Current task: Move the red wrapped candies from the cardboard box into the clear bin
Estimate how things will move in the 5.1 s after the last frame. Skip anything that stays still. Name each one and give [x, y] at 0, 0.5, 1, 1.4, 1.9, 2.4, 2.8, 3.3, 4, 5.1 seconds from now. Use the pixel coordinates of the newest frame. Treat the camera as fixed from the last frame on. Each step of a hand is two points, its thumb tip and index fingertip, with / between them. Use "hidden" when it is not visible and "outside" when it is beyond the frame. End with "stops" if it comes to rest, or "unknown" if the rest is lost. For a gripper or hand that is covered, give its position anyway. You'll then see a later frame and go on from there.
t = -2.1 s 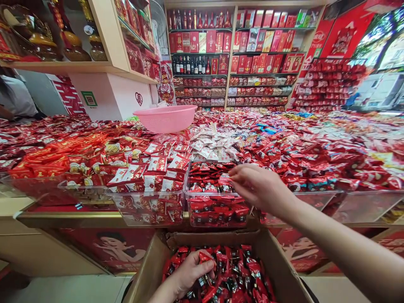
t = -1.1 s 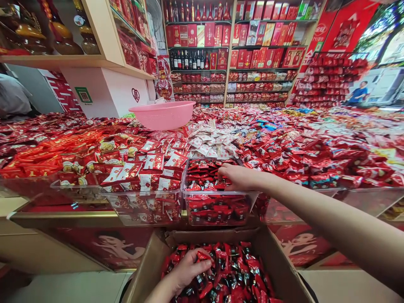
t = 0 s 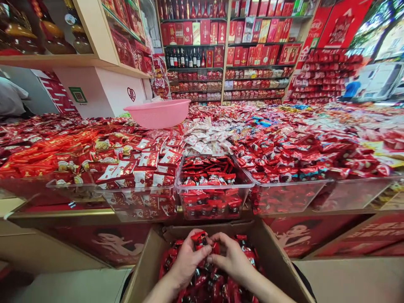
red wrapped candy: [214, 247] [215, 238] [210, 255] [223, 164] [223, 172] hidden hidden hidden hidden hidden
red wrapped candy: [199, 240] [198, 238] [197, 241] [195, 239] [195, 238] [198, 240] [211, 242] [206, 257] [218, 171] hidden
left hand: [208, 246]/[204, 235] [209, 247]/[205, 235] [197, 240]/[202, 242] [195, 239]/[198, 240] [196, 241]/[197, 240] [201, 245]/[204, 238] [214, 254]/[213, 232] [205, 259]/[212, 243] [202, 268]/[202, 265] [195, 269]/[197, 264]
right hand: [208, 258]/[207, 240] [218, 241]/[213, 240] [222, 269]/[207, 251] [224, 169]/[225, 169] [231, 182]/[226, 179] [221, 207]/[224, 207] [217, 237]/[215, 241] [222, 276]/[211, 275] [217, 176]/[224, 172] [222, 185]/[219, 178]

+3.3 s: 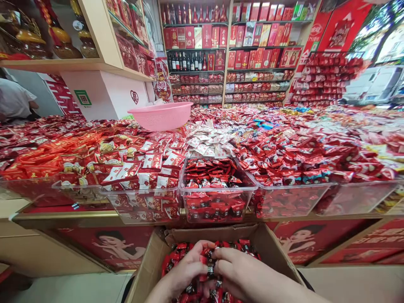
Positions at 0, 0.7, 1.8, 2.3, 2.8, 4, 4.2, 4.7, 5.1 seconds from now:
red wrapped candy: [210, 261] [222, 174] hidden hidden hidden hidden hidden hidden hidden
red wrapped candy: hidden hidden hidden hidden [213, 289] [210, 254] [214, 242] [205, 173] [202, 179]
left hand: [209, 263]/[215, 247] [205, 273]/[205, 269] [198, 274]/[200, 269] [196, 302]/[202, 286] outside/[213, 277] [204, 250]/[209, 264] [199, 246]/[204, 255] [199, 251]/[203, 253] [199, 258]/[200, 255]
right hand: [227, 281]/[215, 280] [220, 179]/[227, 175] [226, 188]/[223, 181] outside/[227, 293] outside/[222, 298] [222, 264]/[213, 260] [234, 243]/[226, 240] [205, 176]/[206, 179] [200, 179]/[202, 179]

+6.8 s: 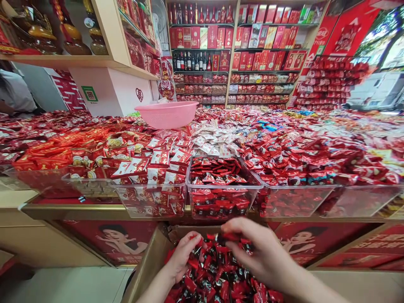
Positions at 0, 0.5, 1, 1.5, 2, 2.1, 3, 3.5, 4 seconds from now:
red wrapped candy: [230, 237] [196, 168] [195, 175] hidden hidden hidden hidden hidden hidden
red wrapped candy: [194, 241] [194, 241] [197, 242] [206, 244] [210, 238] [209, 238] [242, 181] [238, 178] [238, 178]
left hand: [201, 236]/[202, 240] [201, 242]/[201, 241] [201, 247]/[201, 239] [209, 249]/[207, 240] [207, 240]/[206, 235] [207, 239]/[206, 237] [203, 238]/[204, 241] [204, 240]/[203, 243] [203, 242]/[204, 244]
right hand: [233, 240]/[225, 233] [201, 173]/[197, 170] [194, 173]/[197, 171] [212, 263]/[212, 251] [214, 251]/[215, 245] [213, 251]/[214, 245] [245, 191]/[242, 193] [242, 180]/[243, 180] [242, 180]/[243, 177]

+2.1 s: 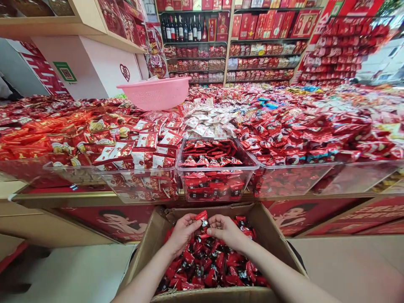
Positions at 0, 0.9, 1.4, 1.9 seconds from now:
red wrapped candy: [203, 220] [233, 164] [231, 161] [232, 161]
right hand: [207, 231]/[208, 226] [236, 173]/[233, 176] [235, 163]/[236, 162] [235, 163]/[236, 160]

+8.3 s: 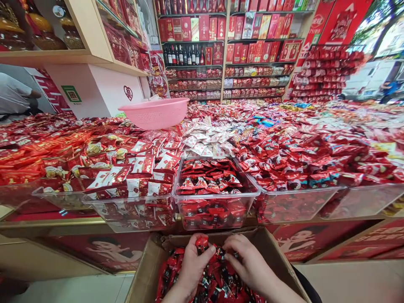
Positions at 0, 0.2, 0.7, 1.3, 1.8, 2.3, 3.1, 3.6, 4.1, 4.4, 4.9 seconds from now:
red wrapped candy: [226, 254] [219, 257] [233, 238] [196, 178] hidden hidden hidden hidden hidden hidden hidden
red wrapped candy: [202, 244] [202, 245] [205, 241] [211, 249] [210, 254] [216, 229] [187, 187] hidden hidden hidden hidden
red wrapped candy: hidden hidden hidden hidden hidden hidden [213, 256] [215, 252] [225, 250] [229, 253] [225, 251]
left hand: [214, 244]/[208, 236] [216, 244]/[208, 240] [212, 240]/[211, 235] [219, 252]/[219, 247] [215, 263]/[222, 251] [211, 250]/[219, 249] [214, 254]/[220, 247] [219, 257]/[217, 245] [227, 269]/[224, 247] [224, 271]/[218, 254] [219, 260]/[221, 244]
right hand: [228, 252]/[224, 253] [220, 268]/[214, 254] [239, 239]/[225, 232] [207, 186]/[196, 185] [236, 274]/[212, 272] [225, 229]/[219, 225] [192, 199]/[190, 199] [202, 188]/[198, 190] [228, 250]/[230, 256] [229, 266]/[225, 242] [231, 249]/[228, 261]

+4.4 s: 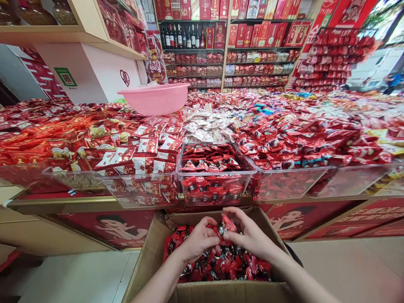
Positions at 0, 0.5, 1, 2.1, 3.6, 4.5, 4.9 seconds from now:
red wrapped candy: [226, 225] [222, 223] [221, 233] [206, 167] [216, 171] [208, 173] hidden
left hand: [221, 239]/[217, 227] [217, 230]/[219, 219] [220, 232]/[218, 234] [222, 235]/[221, 234] [224, 243]/[225, 238] [225, 244]/[225, 240] [220, 245]/[221, 244]
right hand: [226, 234]/[222, 216] [228, 220]/[225, 231] [224, 240]/[218, 233] [208, 182]/[211, 178] [219, 186]/[218, 183] [206, 184]/[210, 179] [231, 216]/[228, 222]

